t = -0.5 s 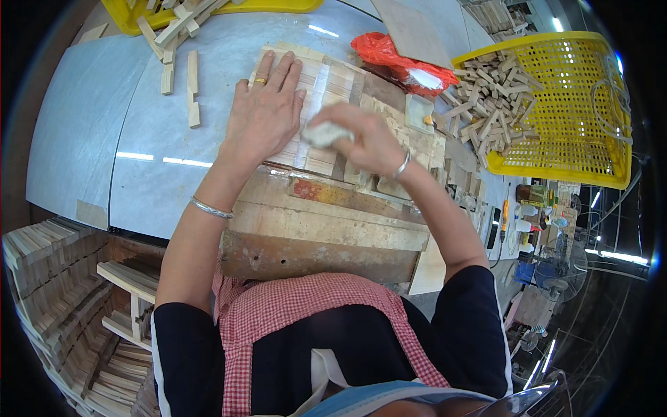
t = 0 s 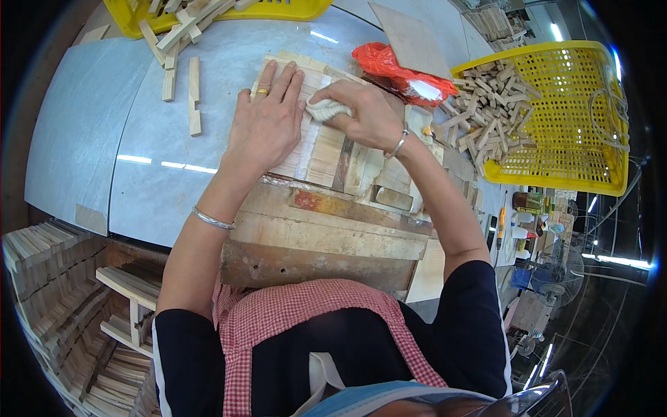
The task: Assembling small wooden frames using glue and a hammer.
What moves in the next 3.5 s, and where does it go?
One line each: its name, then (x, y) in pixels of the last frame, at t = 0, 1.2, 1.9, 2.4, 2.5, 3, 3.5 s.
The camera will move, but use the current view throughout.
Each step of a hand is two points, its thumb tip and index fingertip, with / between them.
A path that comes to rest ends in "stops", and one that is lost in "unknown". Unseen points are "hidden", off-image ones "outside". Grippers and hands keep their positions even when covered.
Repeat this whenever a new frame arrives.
small white cloth: (326, 109) (314, 164) hidden hidden hidden hidden hidden
left hand: (298, 102)/(295, 72) (303, 99)/(301, 71) (313, 101)/(305, 71) (323, 175)/(320, 138) (325, 188)/(324, 153) (327, 224)/(325, 201) (311, 226)/(307, 206)
right hand: (327, 116)/(315, 99) (317, 175)/(311, 154) (428, 248)/(433, 226) (428, 231)/(438, 212) (417, 226)/(427, 203) (326, 146)/(329, 134) (271, 134)/(281, 115)

